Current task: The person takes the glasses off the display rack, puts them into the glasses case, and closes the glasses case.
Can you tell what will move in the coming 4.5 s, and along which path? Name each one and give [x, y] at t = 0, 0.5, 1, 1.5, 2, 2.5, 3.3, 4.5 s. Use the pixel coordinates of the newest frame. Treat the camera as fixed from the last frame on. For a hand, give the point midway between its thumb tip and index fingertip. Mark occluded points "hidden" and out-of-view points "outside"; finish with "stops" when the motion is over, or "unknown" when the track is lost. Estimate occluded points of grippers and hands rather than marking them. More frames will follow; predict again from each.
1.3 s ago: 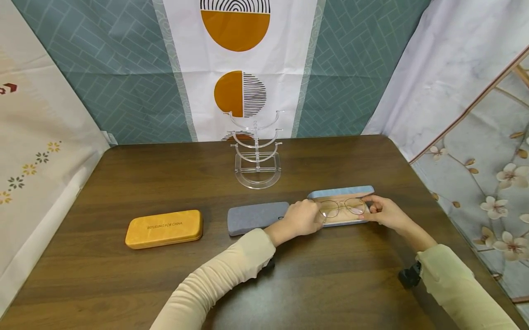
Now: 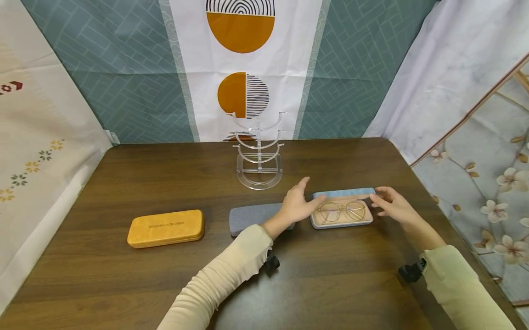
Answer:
left hand: [315, 186] [318, 186] [323, 193] [325, 196] [327, 202] [327, 206] [327, 214] [313, 207]
right hand: [372, 192] [366, 186] [365, 188] [363, 191] [361, 195] [362, 200] [362, 208] [354, 199]

